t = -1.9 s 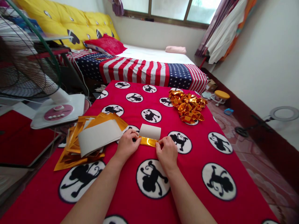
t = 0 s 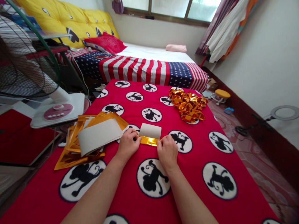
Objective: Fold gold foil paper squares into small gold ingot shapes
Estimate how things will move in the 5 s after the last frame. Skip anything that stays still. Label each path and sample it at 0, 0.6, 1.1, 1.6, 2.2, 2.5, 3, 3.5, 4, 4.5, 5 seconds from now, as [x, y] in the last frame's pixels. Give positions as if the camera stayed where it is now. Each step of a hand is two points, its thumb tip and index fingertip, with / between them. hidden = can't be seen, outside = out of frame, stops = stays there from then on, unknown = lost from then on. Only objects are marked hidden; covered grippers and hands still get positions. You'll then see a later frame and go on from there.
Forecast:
left hand: [140, 137]/[138, 141] [140, 137]/[138, 141] [140, 137]/[142, 138] [146, 141]/[143, 139] [140, 141]/[143, 138] [149, 143]/[142, 138] [140, 141]/[142, 138] [139, 139]/[143, 138] [142, 141]/[139, 131] [142, 137]/[141, 138] [141, 138]/[141, 142]
right hand: [161, 141]/[160, 144] [161, 141]/[161, 144] [159, 141]/[158, 141] [151, 141]/[157, 140] [159, 144]/[158, 141] [159, 144]/[158, 140] [153, 143]/[158, 140] [162, 146]/[159, 141] [157, 140]/[161, 134] [158, 138]/[158, 138] [161, 136]/[164, 132]

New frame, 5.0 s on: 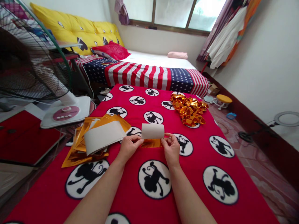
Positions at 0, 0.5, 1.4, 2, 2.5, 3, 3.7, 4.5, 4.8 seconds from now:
left hand: [143, 140]/[143, 143] [144, 139]/[143, 136] [143, 140]/[138, 128] [146, 142]/[147, 143] [145, 142]/[146, 142] [144, 141]/[145, 142] [136, 140]/[144, 140] [140, 142]/[145, 141] [140, 142]/[145, 141]
right hand: [162, 138]/[165, 135] [163, 139]/[162, 134] [151, 148]/[148, 141] [160, 144]/[156, 139] [94, 202]/[95, 180] [133, 156]/[129, 148] [158, 141]/[154, 139] [154, 146]/[151, 138] [153, 146]/[150, 138]

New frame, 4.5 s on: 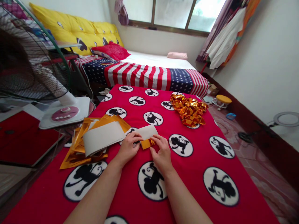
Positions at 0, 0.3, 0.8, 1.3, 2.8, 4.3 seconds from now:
gold foil paper sheet with gray backing: [147, 136] [147, 136] [147, 136] [147, 136] [149, 136] [157, 137]
left hand: [139, 142]/[144, 141] [139, 142]/[144, 142] [137, 143]/[145, 138] [144, 144]/[144, 144] [144, 144]/[144, 144] [147, 141]/[147, 141]
right hand: [153, 147]/[150, 139] [153, 147]/[150, 139] [151, 148]/[148, 143] [154, 147]/[152, 138] [151, 145]/[162, 134] [171, 140]/[170, 136]

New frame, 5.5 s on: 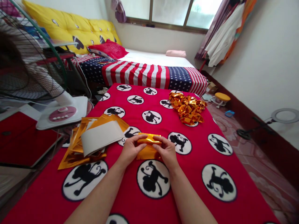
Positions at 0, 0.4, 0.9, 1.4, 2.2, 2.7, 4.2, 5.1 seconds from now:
right hand: [153, 145]/[153, 138] [155, 142]/[154, 140] [157, 141]/[161, 141] [157, 141]/[161, 137] [158, 141]/[160, 136] [157, 141]/[160, 138] [159, 141]/[160, 142] [159, 141]/[160, 142]

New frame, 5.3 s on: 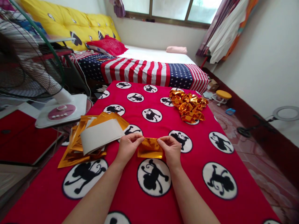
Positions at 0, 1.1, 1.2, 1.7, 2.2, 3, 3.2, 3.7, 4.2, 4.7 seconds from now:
gold foil paper sheet with gray backing: [150, 147] [150, 152] [150, 153] [149, 153] [149, 157] [151, 152] [150, 151] [150, 148] [149, 148] [146, 148]
left hand: [145, 138]/[144, 139] [144, 140]/[143, 139] [145, 140]/[144, 139] [146, 141]/[145, 135] [149, 148]/[149, 149] [147, 142]/[147, 145] [147, 142]/[147, 144] [145, 139]/[146, 140] [145, 140]/[146, 139] [146, 140]/[146, 142]
right hand: [158, 139]/[160, 141] [156, 144]/[154, 145] [155, 144]/[154, 145] [156, 145]/[155, 148] [153, 148]/[152, 151] [156, 144]/[156, 145] [158, 142]/[158, 145] [158, 140]/[157, 143] [157, 140]/[159, 141] [145, 147]/[145, 137]

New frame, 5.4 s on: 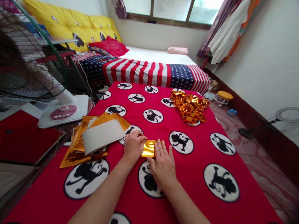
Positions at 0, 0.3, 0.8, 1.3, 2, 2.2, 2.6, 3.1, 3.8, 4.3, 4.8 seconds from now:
gold foil paper sheet with gray backing: [149, 149] [146, 147] [151, 148] [155, 145] [148, 148] [148, 148] [149, 148] [150, 148] [149, 153] [148, 151] [149, 149]
left hand: [146, 140]/[148, 140] [169, 157]/[170, 139] [155, 152]/[153, 139] [146, 149]/[148, 137] [147, 145]/[149, 137] [146, 140]/[142, 138] [148, 139]/[145, 140] [149, 140]/[146, 137] [150, 145]/[150, 144] [147, 142]/[147, 142] [146, 137]/[147, 141]
right hand: [148, 155]/[154, 143] [151, 156]/[151, 142] [153, 156]/[154, 142] [139, 156]/[144, 141] [148, 155]/[150, 143] [148, 155]/[150, 143] [157, 150]/[156, 140] [155, 140]/[155, 142] [153, 145]/[152, 147] [161, 144]/[159, 146] [162, 144]/[160, 146]

